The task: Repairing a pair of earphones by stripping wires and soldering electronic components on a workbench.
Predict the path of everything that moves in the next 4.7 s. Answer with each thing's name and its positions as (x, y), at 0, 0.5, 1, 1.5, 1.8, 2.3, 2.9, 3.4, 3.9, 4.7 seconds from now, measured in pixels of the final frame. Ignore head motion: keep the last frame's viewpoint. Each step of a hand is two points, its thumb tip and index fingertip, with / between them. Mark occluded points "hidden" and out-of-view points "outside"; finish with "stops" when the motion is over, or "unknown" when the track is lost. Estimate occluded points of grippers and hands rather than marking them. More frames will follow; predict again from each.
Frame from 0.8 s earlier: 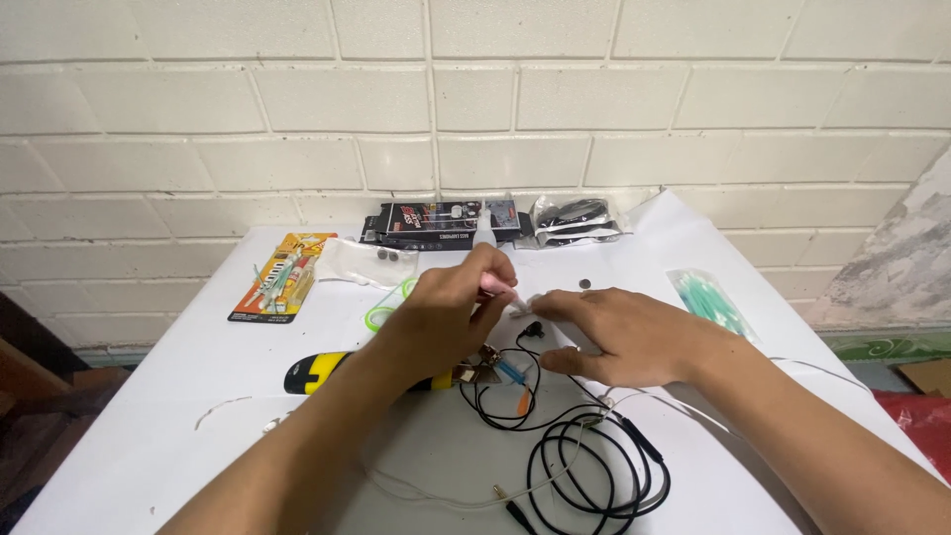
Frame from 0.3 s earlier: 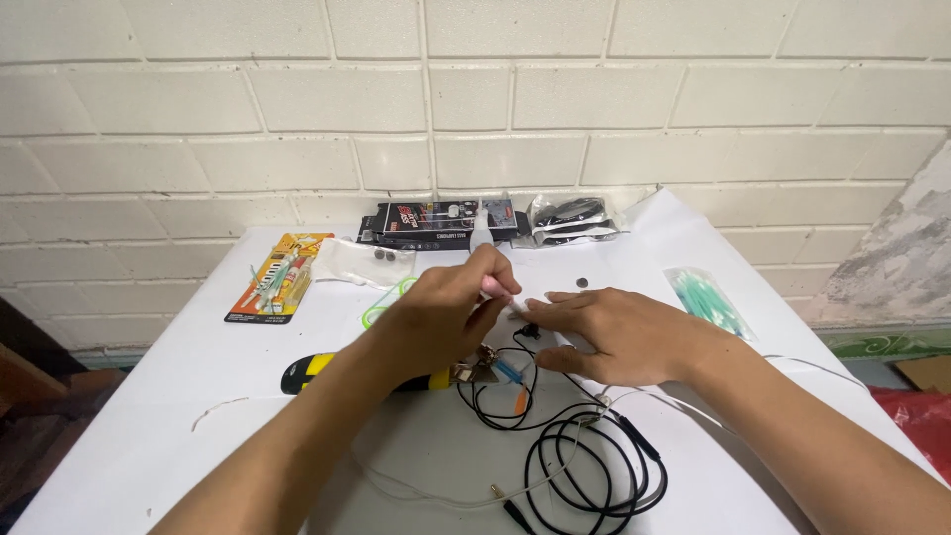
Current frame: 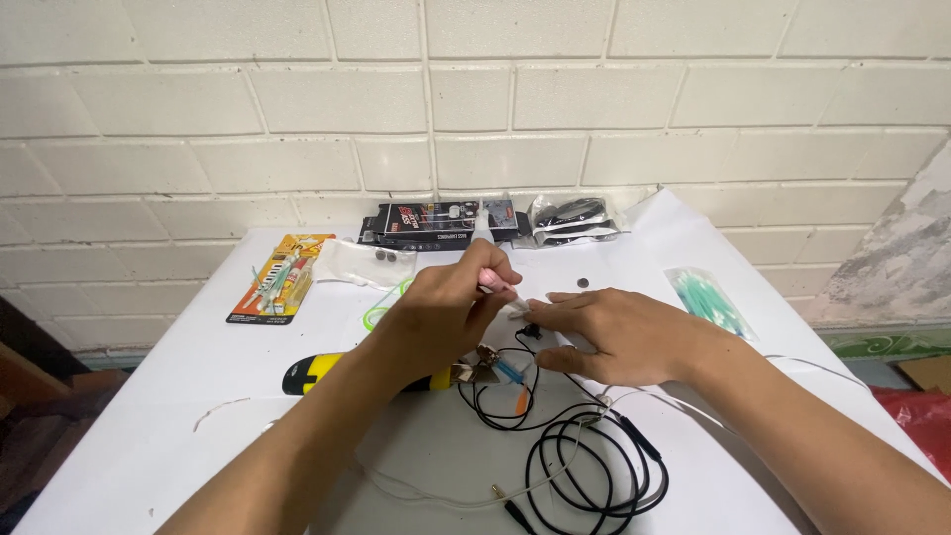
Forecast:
left hand: (509, 290)/(502, 285) (506, 281)/(494, 288) (508, 285)/(499, 293) (513, 296)/(506, 303) (515, 300)/(503, 309) (514, 295)/(501, 301) (511, 305)/(505, 308) (504, 296)/(492, 304) (508, 309)/(500, 312) (510, 301)/(501, 305)

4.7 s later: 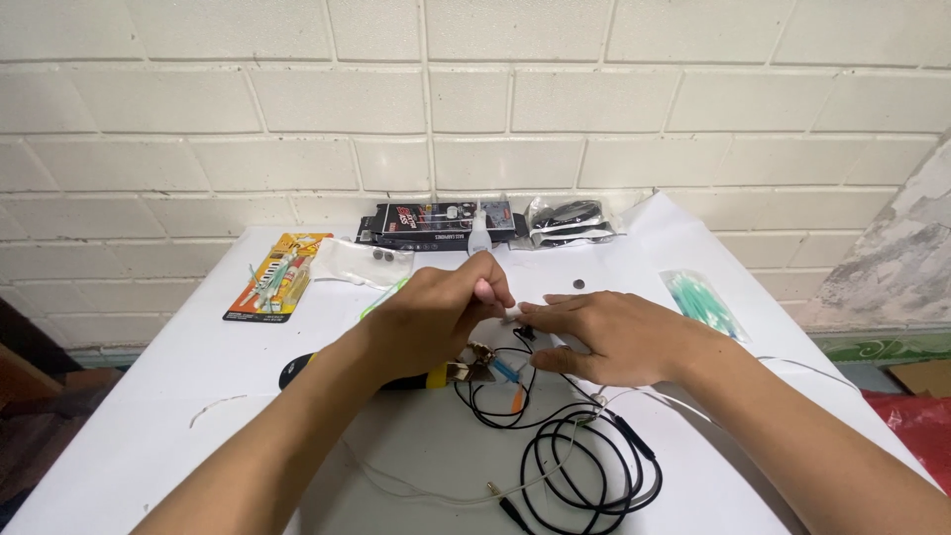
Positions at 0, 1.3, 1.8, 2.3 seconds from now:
pink pen-shaped tool: (486, 293) (495, 292) (488, 292) (492, 337)
white wired earbud: (513, 312) (513, 318) (507, 318) (558, 311)
left hand: (507, 300)/(498, 304) (510, 304)/(496, 307) (508, 299)/(496, 301) (480, 331)/(475, 314)
right hand: (535, 356)/(525, 326) (533, 360)/(520, 328) (531, 360)/(518, 327) (567, 321)/(556, 305)

